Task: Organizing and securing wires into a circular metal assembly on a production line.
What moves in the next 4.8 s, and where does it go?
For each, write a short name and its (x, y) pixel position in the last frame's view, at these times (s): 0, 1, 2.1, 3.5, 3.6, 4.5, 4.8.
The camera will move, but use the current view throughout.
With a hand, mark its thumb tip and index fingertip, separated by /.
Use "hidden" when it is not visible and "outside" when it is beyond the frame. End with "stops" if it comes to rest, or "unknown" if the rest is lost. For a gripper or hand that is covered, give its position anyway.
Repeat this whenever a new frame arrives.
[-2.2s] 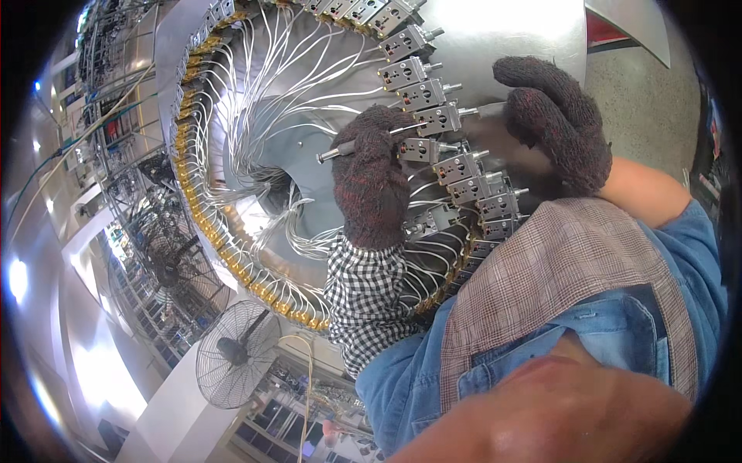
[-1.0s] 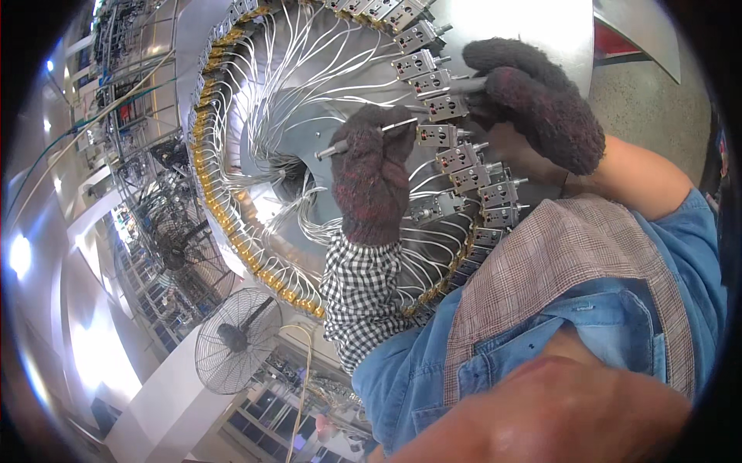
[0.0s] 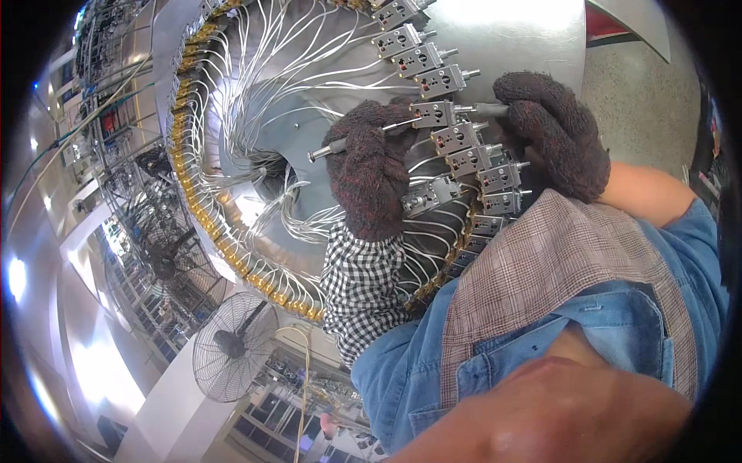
thin metal screwdriver: (354, 141) (346, 136) (348, 131) (348, 121) (347, 122) (342, 122) (339, 91)
gray cylindrical adjusting tool: (496, 111) (493, 112) (489, 108) (493, 107) (492, 107) (494, 106) (535, 23)
metal thermostat with capillary wire: (432, 113) (430, 112) (427, 110) (429, 109) (428, 110) (426, 108) (439, 71)
left hand: (360, 128)/(376, 106) (371, 113)/(374, 100) (404, 117)/(380, 100) (409, 114)/(392, 100) (405, 112)/(388, 105) (348, 111)/(363, 99) (413, 87)/(426, 94)
right hand: (517, 137)/(509, 104) (512, 140)/(512, 86) (516, 112)/(500, 73) (512, 132)/(508, 80) (510, 149)/(505, 81) (517, 117)/(503, 78) (551, 40)/(536, 18)

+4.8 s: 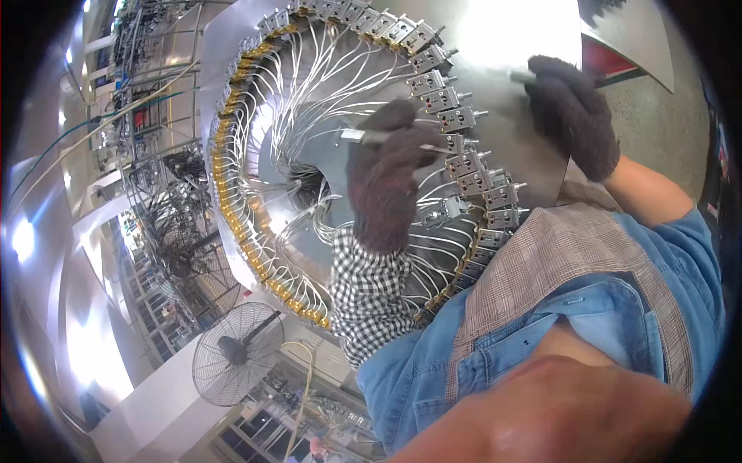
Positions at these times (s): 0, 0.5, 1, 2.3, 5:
thin metal screwdriver: (385, 139) (422, 120) (466, 100) (466, 100) hidden
gray cylindrical adjusting tool: (527, 78) (469, 48) (476, 78) (476, 78) hidden
bundle of wired thermostats: (313, 269) (313, 269) (409, 250) (271, 248) (605, 378)
bundle of wired thermostats: (325, 67) (325, 67) (303, 73) (243, 126) (392, 391)
left hand: (430, 132)/(441, 138) (307, 191)/(312, 169) (339, 203)/(318, 221) (311, 217)/(292, 199) (623, 434)/(641, 427)
right hand: (545, 89)/(534, 69) (494, 88)/(480, 49) (299, 139)/(257, 129) (240, 151)/(251, 158) (381, 440)/(384, 444)

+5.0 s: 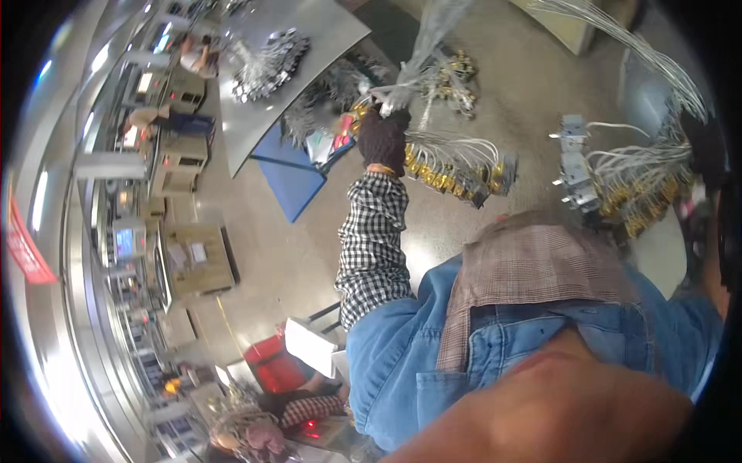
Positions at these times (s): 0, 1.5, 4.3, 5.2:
bundle of wired thermostats: (435, 150) (394, 206) hidden hidden
bundle of wired thermostats: (649, 168) (436, 155) hidden hidden
left hand: (405, 118)/(394, 110) (361, 170)/(371, 154) outside outside
right hand: (683, 107)/(683, 95) (418, 166)/(423, 144) outside outside

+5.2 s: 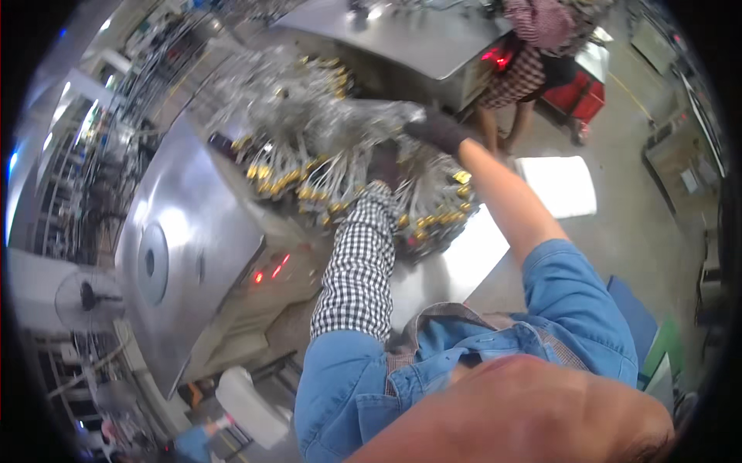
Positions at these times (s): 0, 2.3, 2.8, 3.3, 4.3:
large bundle of brass-capped thermostats: (400, 168) (136, 356) (137, 345) (144, 350) (151, 330)
small bundle of brass-capped thermostats: hidden hidden hidden (121, 321) (148, 209)
left hand: (394, 157)/(393, 141) (113, 345)/(96, 337) (101, 358)/(98, 343) (111, 332)/(101, 333) (101, 333)/(101, 329)
right hand: (406, 127)/(416, 110) (99, 354)/(98, 337) (104, 323)/(100, 308) (97, 301)/(98, 297) (83, 194)/(89, 189)

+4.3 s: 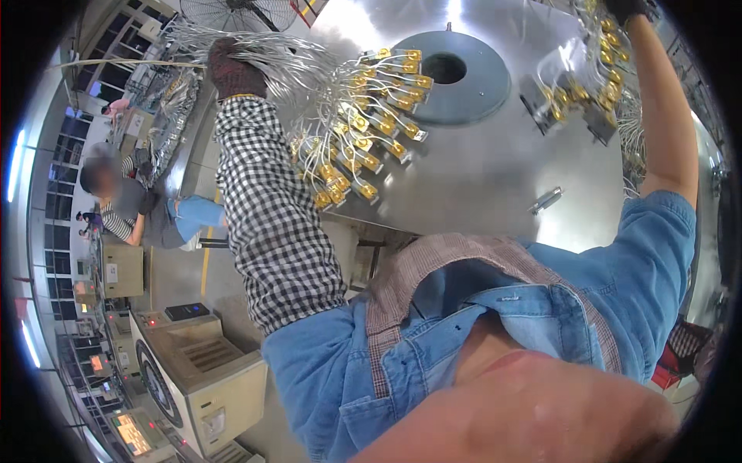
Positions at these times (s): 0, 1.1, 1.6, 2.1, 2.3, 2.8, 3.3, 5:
large bundle of brass-capped thermostats: (336, 110) (324, 118) (328, 111) (330, 103) (330, 104) (305, 100) (303, 106) (319, 102)
small bundle of brass-capped thermostats: (586, 64) (553, 68) (563, 74) (492, 35) (475, 40) stops
left hand: (242, 40)/(249, 35) (217, 54)/(231, 49) (217, 54)/(231, 50) (228, 53)/(237, 53) (230, 42)/(243, 37) (264, 51)/(286, 35) (266, 35)/(280, 29) (227, 69)/(257, 53)

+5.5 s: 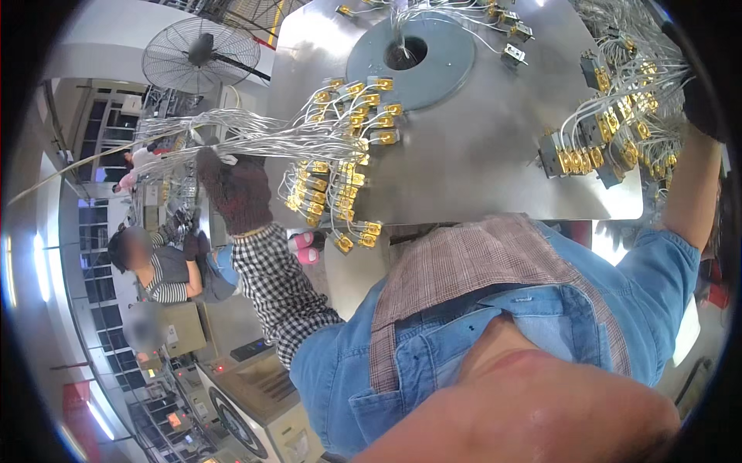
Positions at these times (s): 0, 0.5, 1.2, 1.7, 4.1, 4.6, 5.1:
large bundle of brass-capped thermostats: (325, 145) (310, 140) (314, 133) (321, 128) (294, 128) (249, 195) (255, 165)
small bundle of brass-capped thermostats: hidden (580, 61) outside (589, 27) (399, 137) (434, 120) (404, 122)
left hand: (203, 156)/(214, 128) (202, 109)/(231, 95) (204, 108)/(222, 101) (241, 93)/(248, 101) (260, 101)/(243, 102) (224, 143)/(229, 136) (262, 121)/(275, 116)

